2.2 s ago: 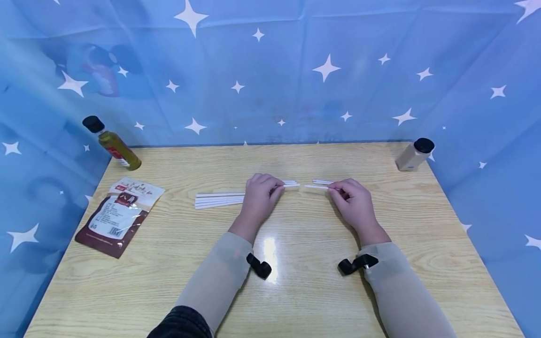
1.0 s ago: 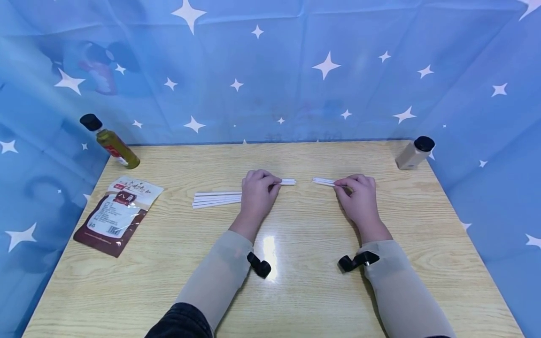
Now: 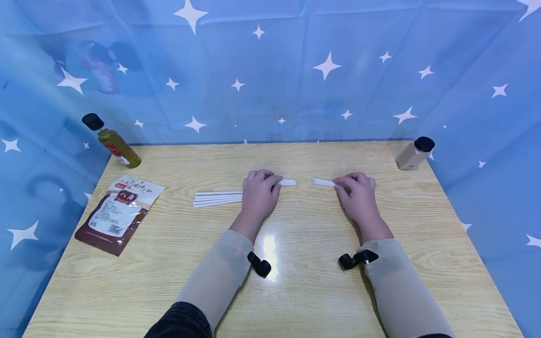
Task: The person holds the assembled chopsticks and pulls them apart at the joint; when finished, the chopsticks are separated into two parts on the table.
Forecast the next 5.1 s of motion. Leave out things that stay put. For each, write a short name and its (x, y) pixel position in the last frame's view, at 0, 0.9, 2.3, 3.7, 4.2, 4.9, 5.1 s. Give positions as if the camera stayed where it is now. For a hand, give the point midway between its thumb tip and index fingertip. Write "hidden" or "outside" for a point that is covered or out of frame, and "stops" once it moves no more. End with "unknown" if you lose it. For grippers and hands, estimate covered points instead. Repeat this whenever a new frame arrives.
white chopstick handle half: (211, 193) (211, 193) (211, 193) (225, 193) (220, 193) stops
white chopstick tip half: (237, 192) (237, 192) (237, 192) (248, 193) (242, 193) stops
left hand: (288, 180) (287, 180) (284, 185) (231, 192) (221, 191) stops
right hand: (343, 184) (345, 182) (325, 182) (261, 189) (253, 192) stops

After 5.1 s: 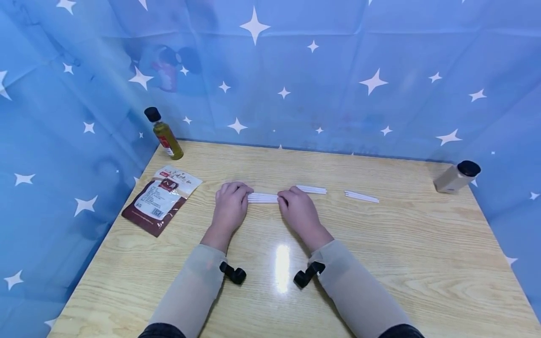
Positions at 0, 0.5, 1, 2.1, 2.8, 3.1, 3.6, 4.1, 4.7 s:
white chopstick handle half: (253, 194) (253, 195) (253, 193) (258, 193) (268, 196) (270, 196) (286, 196) (308, 198) (323, 196)
white chopstick tip half: (275, 195) (275, 196) (276, 196) (282, 196) (296, 199) (298, 199) (315, 202) (337, 203) (353, 203)
left hand: (256, 193) (255, 194) (257, 192) (263, 193) (274, 196) (276, 197) (292, 196) (311, 197) (326, 196)
right hand: (285, 197) (286, 198) (287, 197) (292, 197) (308, 200) (311, 201) (326, 204) (348, 205) (365, 206)

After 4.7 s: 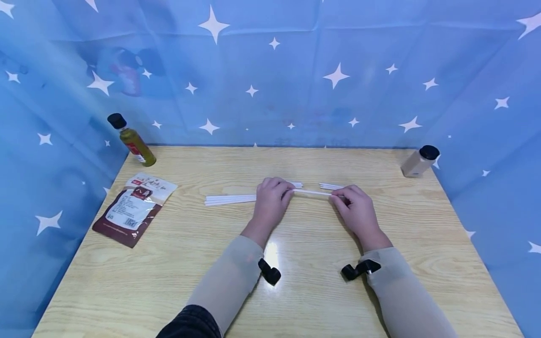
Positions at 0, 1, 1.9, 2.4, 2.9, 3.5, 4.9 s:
left hand: (301, 190) (300, 191) (301, 193) (301, 193) (301, 193) (301, 192) (307, 200)
right hand: (338, 196) (338, 196) (340, 197) (340, 197) (342, 197) (339, 197) (327, 201)

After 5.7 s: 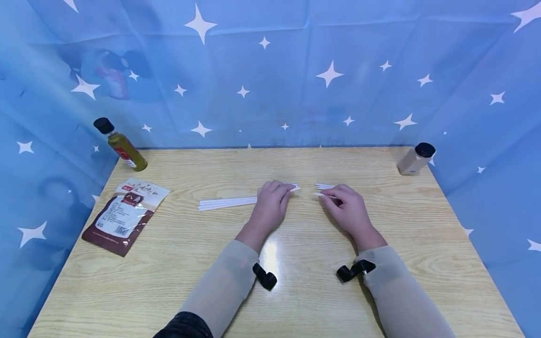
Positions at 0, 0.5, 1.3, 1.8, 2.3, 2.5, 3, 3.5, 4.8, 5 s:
white chopstick handle half: (214, 201) (214, 201) (214, 201) (214, 201) (214, 201) (214, 201) (214, 201) (214, 201) (225, 199) (226, 200)
white chopstick tip half: (243, 199) (243, 199) (243, 199) (243, 199) (243, 199) (243, 199) (243, 199) (243, 199) (232, 203) (232, 202)
left hand: (300, 190) (297, 189) (296, 188) (296, 188) (297, 189) (297, 188) (292, 190) (257, 193) (229, 197) (230, 198)
right hand: (328, 195) (333, 191) (332, 190) (333, 190) (334, 189) (333, 189) (326, 188) (287, 190) (245, 197) (246, 198)

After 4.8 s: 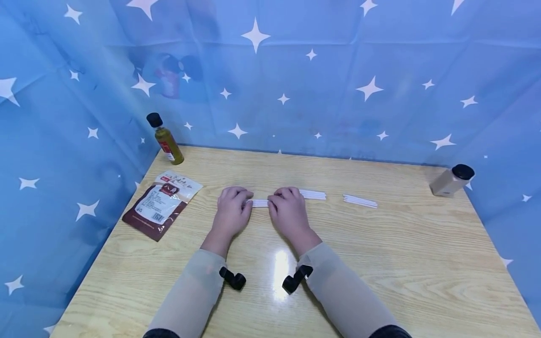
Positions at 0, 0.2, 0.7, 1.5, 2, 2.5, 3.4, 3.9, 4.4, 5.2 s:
white chopstick handle half: (254, 200) (254, 201) (254, 201) (258, 199) (271, 200) (306, 200) (326, 205) stops
white chopstick tip half: (268, 201) (268, 201) (268, 202) (273, 200) (288, 201) (325, 201) (350, 208) stops
left hand: (258, 198) (258, 199) (259, 200) (264, 198) (280, 200) (314, 201) (337, 206) stops
right hand: (274, 200) (274, 201) (275, 201) (278, 200) (292, 201) (328, 203) (352, 209) stops

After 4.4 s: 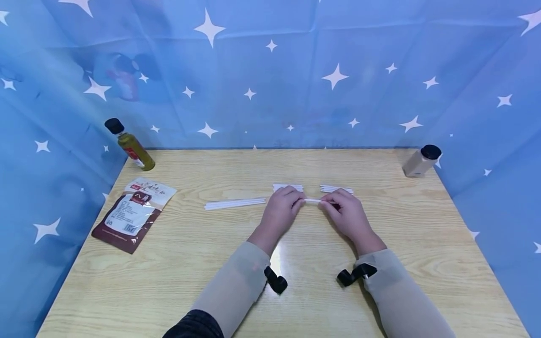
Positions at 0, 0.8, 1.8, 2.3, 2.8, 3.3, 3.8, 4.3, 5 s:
white chopstick handle half: (303, 200) (302, 201) (298, 194) (295, 192) (297, 191) (297, 192) (297, 191) (291, 194) (291, 194)
white chopstick tip half: (323, 202) (324, 202) (331, 196) (331, 193) (331, 193) (330, 193) (331, 193) (337, 195) (337, 195)
left hand: (313, 200) (313, 201) (307, 194) (301, 192) (301, 192) (302, 193) (302, 189) (304, 194) (279, 193)
right hand: (327, 203) (328, 204) (334, 197) (338, 193) (338, 194) (337, 193) (339, 193) (338, 188) (302, 186)

